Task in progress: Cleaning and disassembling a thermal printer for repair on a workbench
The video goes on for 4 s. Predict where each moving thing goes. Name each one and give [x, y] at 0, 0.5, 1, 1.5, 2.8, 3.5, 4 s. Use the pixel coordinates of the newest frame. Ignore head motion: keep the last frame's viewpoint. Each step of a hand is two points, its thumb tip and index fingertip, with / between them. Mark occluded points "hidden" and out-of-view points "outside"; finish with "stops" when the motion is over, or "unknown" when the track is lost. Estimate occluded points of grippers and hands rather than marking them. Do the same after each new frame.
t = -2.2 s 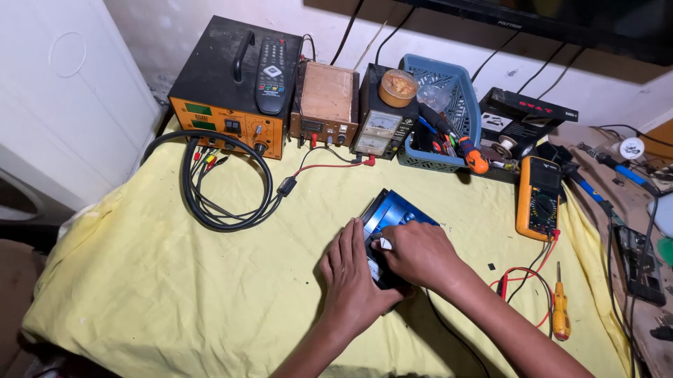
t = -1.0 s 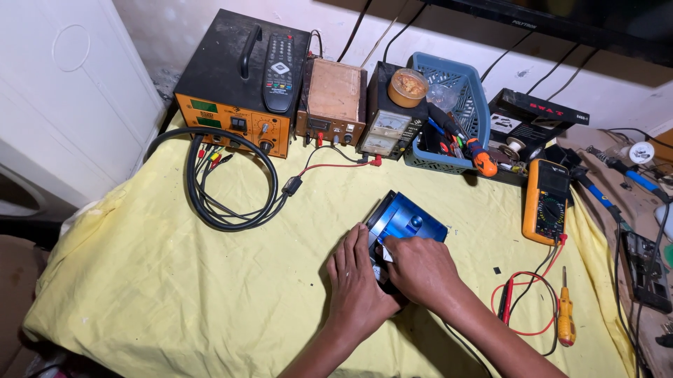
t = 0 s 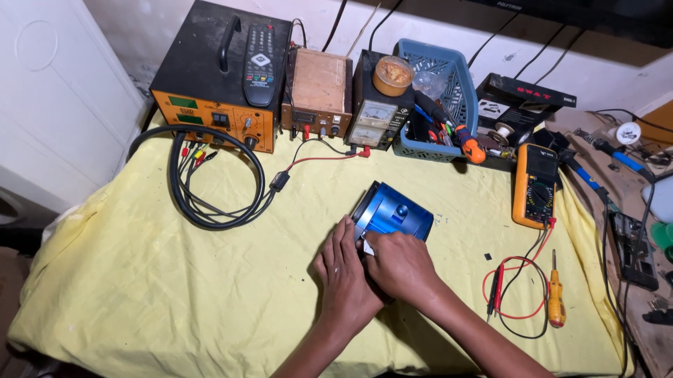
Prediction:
blue and black thermal printer: [387, 226] [383, 229] [388, 229] [391, 235] [388, 243] stops
piece of white paper: [368, 248] [383, 238] [374, 252] [447, 277] [413, 266] [403, 266] [404, 260]
left hand: [385, 268]/[351, 222] [406, 283]/[352, 222] [406, 282]/[352, 221] [405, 282]/[352, 221] [393, 287]/[396, 291] [385, 273]/[382, 270] [376, 268]/[384, 277]
right hand: [377, 254]/[377, 254] [379, 241]/[391, 239] [387, 248]/[386, 250] [431, 276]/[446, 292] [421, 254]/[420, 256] [424, 242]/[409, 237] [410, 248]/[412, 248]

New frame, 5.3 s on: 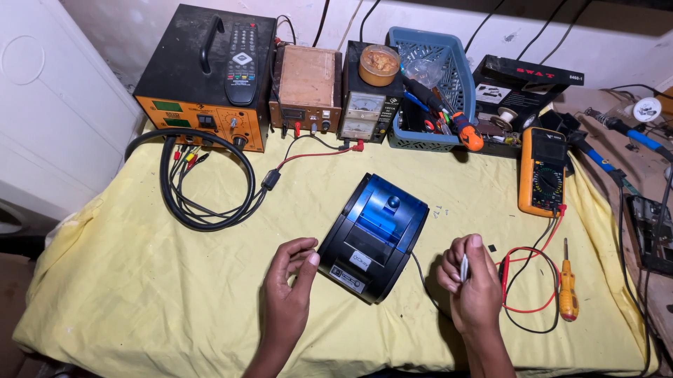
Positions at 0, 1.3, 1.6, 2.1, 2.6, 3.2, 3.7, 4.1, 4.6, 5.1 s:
piece of white paper: [464, 268] hidden [453, 248] [446, 281] [437, 283] [422, 298] [445, 307] hidden hidden hidden
left hand: [314, 256]/[316, 245] [320, 264]/[319, 250] [319, 273]/[315, 257] [316, 275]/[311, 258] [314, 277]/[308, 259] [313, 279]/[307, 259] [314, 278]/[308, 258] [314, 279]/[308, 259] [314, 280]/[307, 260] [362, 293]/[311, 240]
right hand: [475, 237]/[459, 261] [489, 239]/[485, 273] [459, 252]/[442, 234] [456, 267]/[443, 271] [435, 282]/[420, 266] [421, 298]/[411, 286] [459, 292]/[437, 306] [470, 286]/[451, 304] [604, 272]/[582, 259] [525, 276]/[528, 258]

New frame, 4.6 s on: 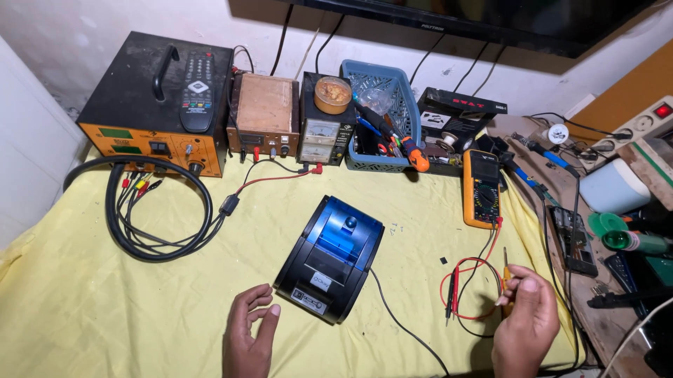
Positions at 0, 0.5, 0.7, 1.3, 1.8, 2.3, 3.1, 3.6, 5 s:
left hand: [274, 308]/[268, 287] [323, 317]/[271, 267] [343, 326]/[278, 265] [346, 323]/[281, 267] [354, 314]/[289, 263] [324, 313]/[289, 265] [366, 329]/[308, 258] [341, 305]/[292, 242] [303, 306]/[284, 246]
right hand: [531, 279]/[514, 269] [472, 287]/[474, 270] [474, 286]/[478, 270] [419, 282]/[435, 253] [356, 314]/[366, 285] [394, 305]/[354, 334] [405, 278]/[369, 289] [386, 287]/[355, 272] [336, 272]/[331, 277]

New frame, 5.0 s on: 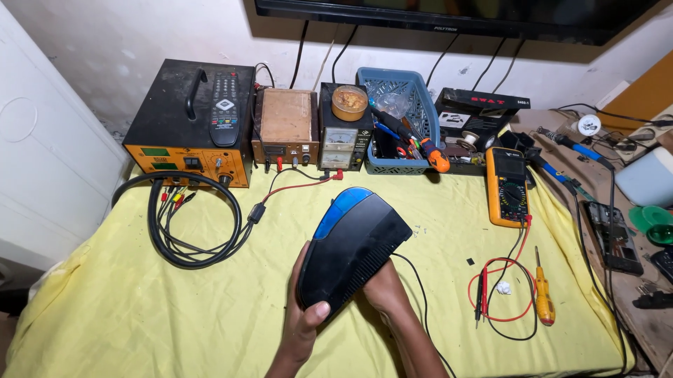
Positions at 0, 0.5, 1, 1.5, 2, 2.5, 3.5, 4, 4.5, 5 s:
blue and black thermal printer: [347, 250] [352, 251] [338, 246] [333, 237] [378, 260] [379, 273] [391, 267] [388, 265] [382, 254] [361, 221]
black power cable: [425, 305] [420, 309] [433, 290] hidden hidden hidden hidden hidden hidden hidden
left hand: [327, 301]/[307, 246] [332, 302]/[310, 244] [310, 299]/[310, 262] [277, 268]/[316, 247] [356, 331]/[322, 251] [381, 341]/[322, 298] [336, 298]/[322, 263] [340, 298]/[322, 262] [385, 337]/[342, 258] [336, 279]/[329, 241]
right hand: [359, 271]/[354, 276] [356, 273]/[348, 275] [372, 258]/[373, 276] [423, 334]/[425, 344] [431, 319]/[416, 280] [408, 304]/[388, 280] [402, 304]/[407, 272] [398, 300]/[396, 268] [383, 287]/[394, 259] [361, 290]/[383, 249]

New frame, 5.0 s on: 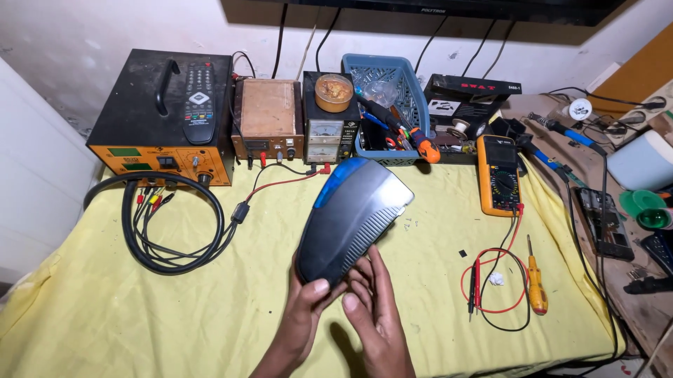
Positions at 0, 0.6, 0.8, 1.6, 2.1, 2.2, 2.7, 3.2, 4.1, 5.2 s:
blue and black thermal printer: [349, 220] [357, 250] [356, 246] [338, 234] [333, 235] [331, 236] [339, 231] [345, 230] [340, 227] [337, 226]
small screw: hidden hidden hidden hidden [421, 212] [398, 206] hidden hidden hidden hidden
left hand: [325, 283]/[317, 242] [290, 268]/[339, 270] [277, 266]/[316, 254] [313, 250]/[311, 236] [309, 249]/[316, 231] [310, 249]/[319, 231] [306, 252]/[310, 230] [305, 262]/[313, 232] [307, 250]/[312, 227] [312, 253]/[316, 230]
right hand: [350, 296]/[372, 250] [390, 264]/[387, 229] [387, 256]/[387, 229] [420, 224]/[416, 217] [424, 203]/[426, 200] [401, 199]/[402, 190] [274, 232]/[276, 231] [277, 235]/[284, 235] [280, 231]/[286, 232] [268, 241]/[283, 235]

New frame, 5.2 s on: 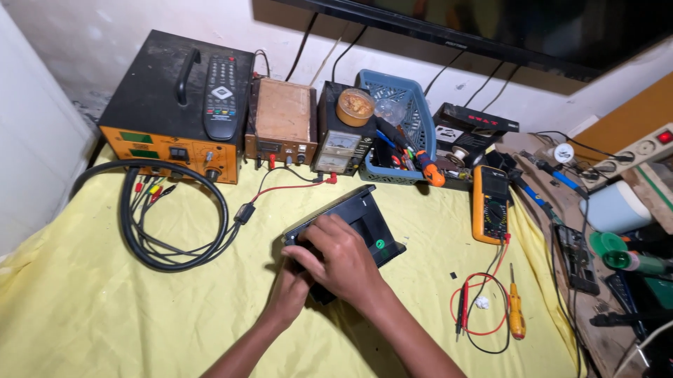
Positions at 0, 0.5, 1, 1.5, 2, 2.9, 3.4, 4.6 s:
blue and black thermal printer: [349, 237] [344, 244] [342, 245] [339, 244] [335, 242] [334, 236] [332, 236] [328, 232]
yellow screwdriver: [515, 307] [515, 302] [587, 298] [351, 267] [337, 264] [306, 255] [311, 249] [289, 249]
right hand: [288, 247]/[301, 241] [508, 308]/[523, 298] [591, 314]/[570, 305] [372, 282]/[378, 271] [351, 279]/[357, 269] [316, 272]/[326, 259] [326, 266]/[334, 252] [298, 270]/[318, 251]

